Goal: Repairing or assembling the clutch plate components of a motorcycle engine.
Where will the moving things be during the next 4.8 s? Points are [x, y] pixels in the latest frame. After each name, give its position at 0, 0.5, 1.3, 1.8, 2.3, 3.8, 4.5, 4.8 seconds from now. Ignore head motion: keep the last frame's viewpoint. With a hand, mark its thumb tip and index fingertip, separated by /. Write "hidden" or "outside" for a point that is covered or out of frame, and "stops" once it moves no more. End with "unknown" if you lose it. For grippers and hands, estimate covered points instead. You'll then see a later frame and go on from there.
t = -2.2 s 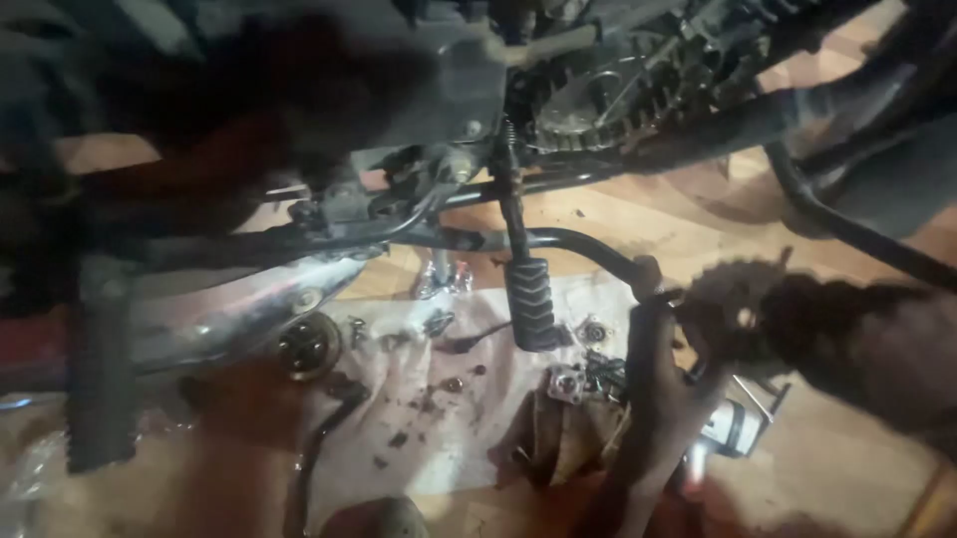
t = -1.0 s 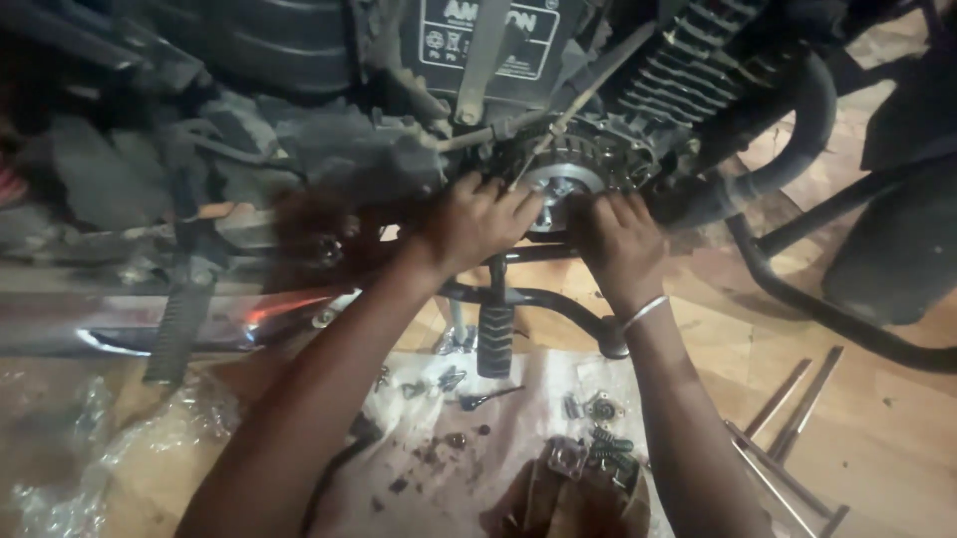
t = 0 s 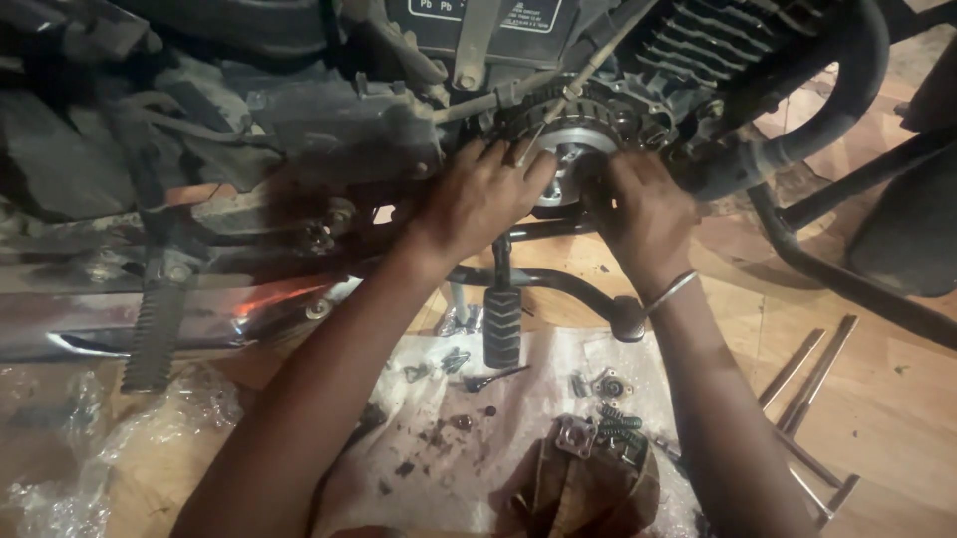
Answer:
left hand: [531, 166]/[535, 162] [531, 169]/[537, 164] [528, 181]/[536, 167] [521, 158]/[495, 153] [525, 159]/[502, 191] [506, 169]/[497, 155] [506, 158]/[497, 157] [542, 192]/[527, 184]
right hand: [590, 188]/[605, 165] [593, 178]/[622, 167] [616, 170]/[630, 177] [607, 175]/[625, 177] [606, 173]/[623, 178] [605, 172]/[625, 180] [608, 166]/[624, 175] [609, 182]/[626, 179]

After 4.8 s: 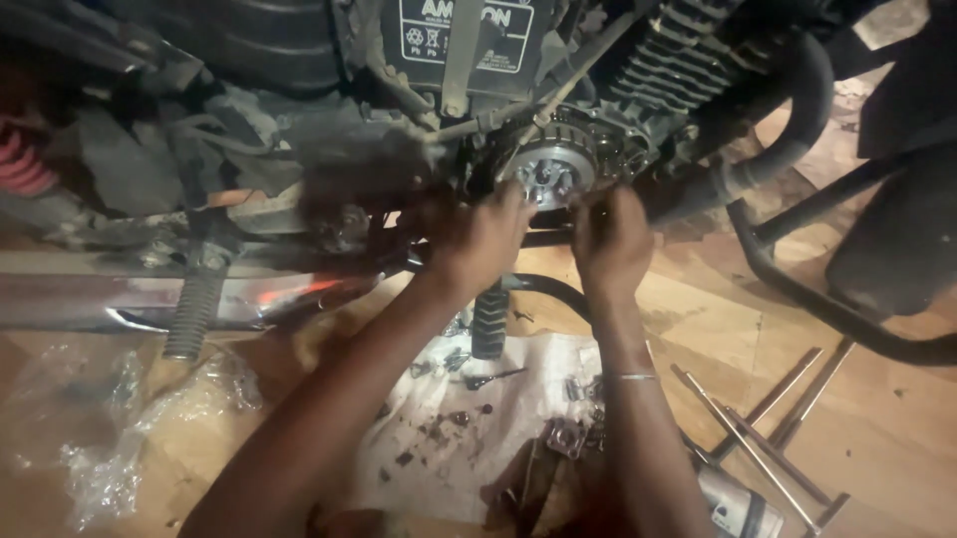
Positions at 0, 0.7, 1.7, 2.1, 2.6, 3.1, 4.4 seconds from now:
left hand: [527, 208]/[516, 201] [529, 188]/[533, 175] [531, 185]/[511, 177] [494, 185]/[476, 158] [485, 185]/[481, 169] [512, 176]/[492, 210] [515, 206]/[523, 180]
right hand: [584, 199]/[598, 197] [575, 203]/[581, 193] [570, 202]/[588, 184] [610, 145]/[638, 141] [583, 181]/[599, 182] [584, 178]/[596, 182] [571, 212]/[576, 181]

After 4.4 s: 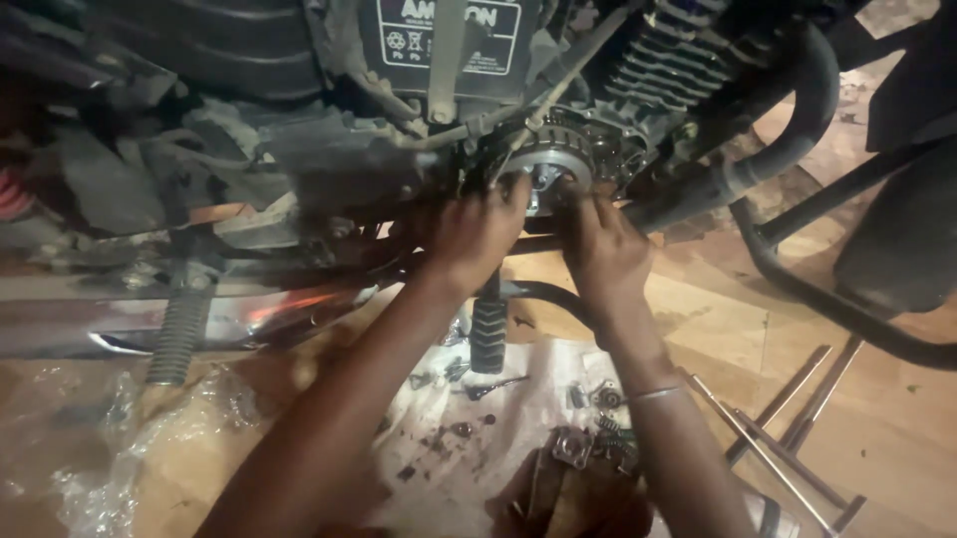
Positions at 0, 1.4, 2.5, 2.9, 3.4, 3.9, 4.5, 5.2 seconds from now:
left hand: [509, 204]/[517, 178] [510, 190]/[515, 177] [516, 168]/[517, 169] [513, 170]/[507, 164] [509, 170]/[504, 175] [514, 173]/[513, 171] [521, 175]/[516, 175] [516, 192]/[517, 175]
right hand: [566, 210]/[571, 178] [563, 197]/[572, 178] [575, 181]/[601, 179] [570, 182]/[600, 184] [555, 198]/[567, 188] [547, 194]/[572, 188] [553, 200]/[567, 188] [555, 190]/[566, 182]

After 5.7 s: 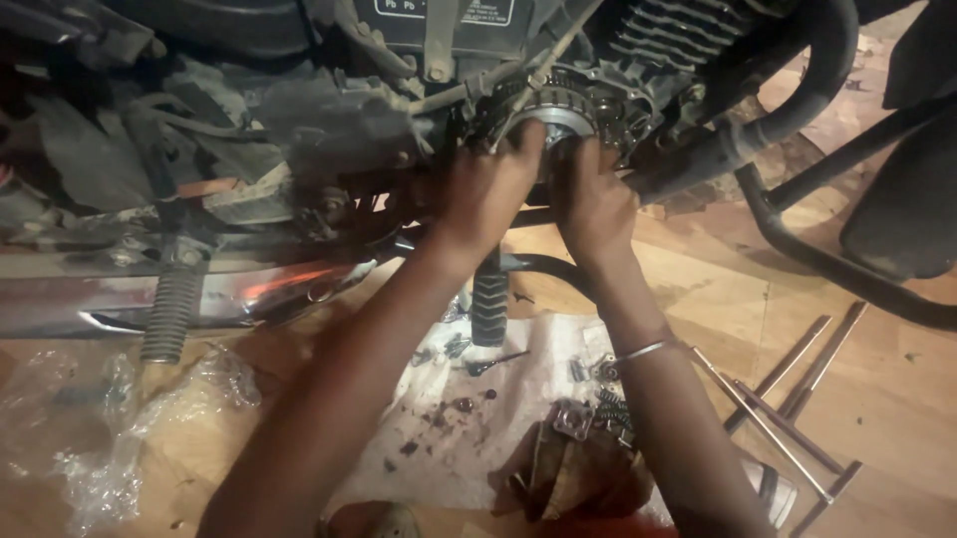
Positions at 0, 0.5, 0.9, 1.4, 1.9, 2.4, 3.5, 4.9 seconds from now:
left hand: [518, 140]/[522, 136] [530, 149]/[538, 136] [522, 150]/[529, 142] [533, 165]/[535, 149] [514, 171]/[533, 142] [510, 185]/[523, 166] [523, 161]/[528, 150] [510, 201]/[490, 173]
right hand: [557, 169]/[584, 145] [560, 174]/[592, 144] [562, 173]/[580, 152] [557, 186]/[580, 161] [581, 181]/[586, 165] [569, 176]/[577, 160] [561, 182]/[583, 160] [488, 458]/[496, 458]

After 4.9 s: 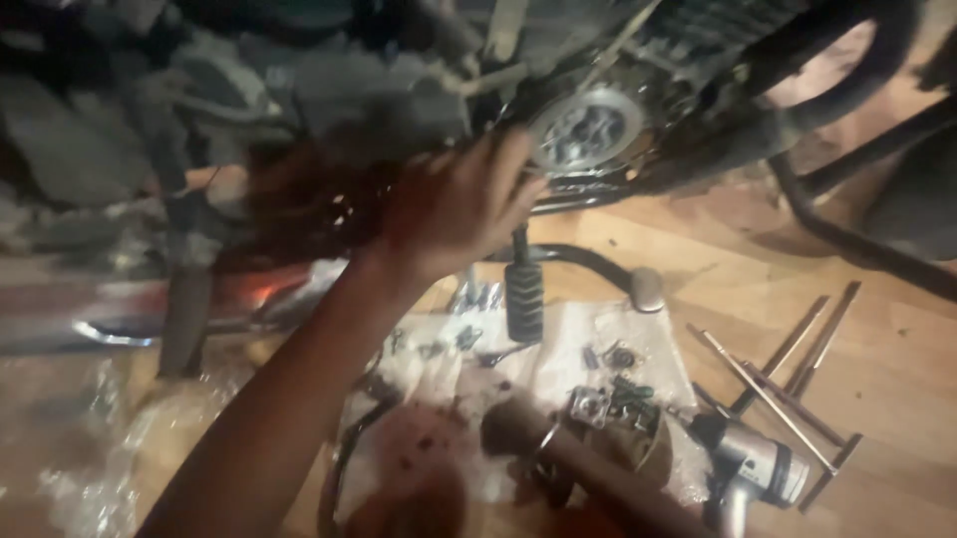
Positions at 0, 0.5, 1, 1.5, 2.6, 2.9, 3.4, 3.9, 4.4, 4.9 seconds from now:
small round metal nut: hidden [606, 178] [580, 138] [587, 135] [597, 126] [593, 134] stops
left hand: [541, 186]/[520, 156] [539, 175]/[525, 152] [520, 215]/[508, 196] [546, 214]/[532, 167] [574, 160]/[575, 124] [570, 161]/[576, 123] [544, 188]/[555, 144] [539, 217]/[565, 140] [582, 153]/[573, 137] [578, 135]/[568, 124]
right hand: [492, 447]/[499, 446] [604, 200]/[614, 179] [571, 144]/[599, 136] [578, 147]/[605, 135] [585, 144]/[608, 130] [578, 148]/[602, 136] [583, 135]/[603, 142] [592, 134]/[599, 154] [595, 142]/[599, 149] [583, 147]/[598, 132]

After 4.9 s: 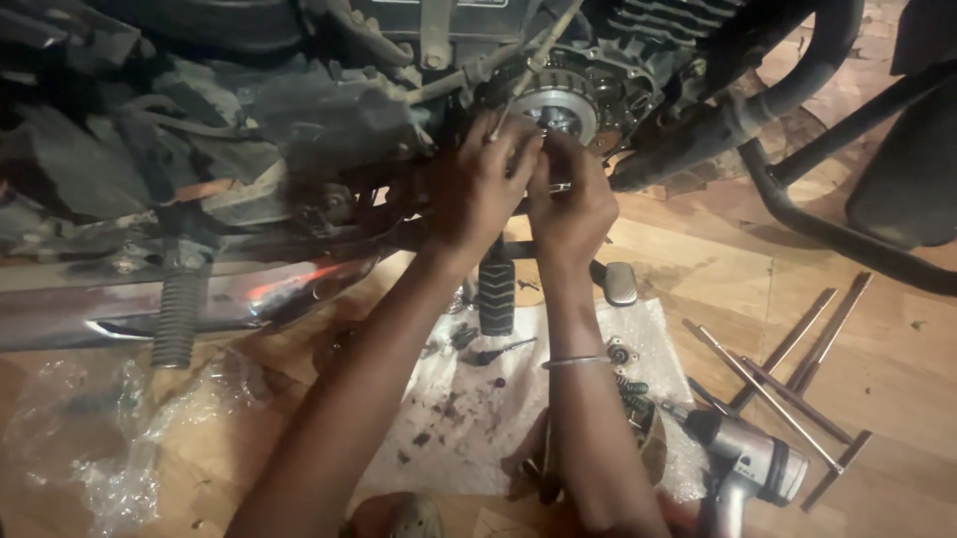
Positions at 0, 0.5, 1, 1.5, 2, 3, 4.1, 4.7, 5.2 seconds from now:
left hand: [536, 138]/[526, 128] [518, 158]/[530, 133] [519, 158]/[531, 130] [522, 166]/[536, 129] [521, 169]/[537, 129] [515, 163]/[532, 126] [512, 161]/[530, 126] [515, 156]/[522, 133] [518, 164]/[527, 134]
right hand: [542, 149]/[555, 133] [534, 152]/[550, 134] [532, 148]/[552, 132] [532, 148]/[556, 132] [532, 147]/[556, 136] [529, 149]/[552, 160] [542, 155]/[561, 144] stops

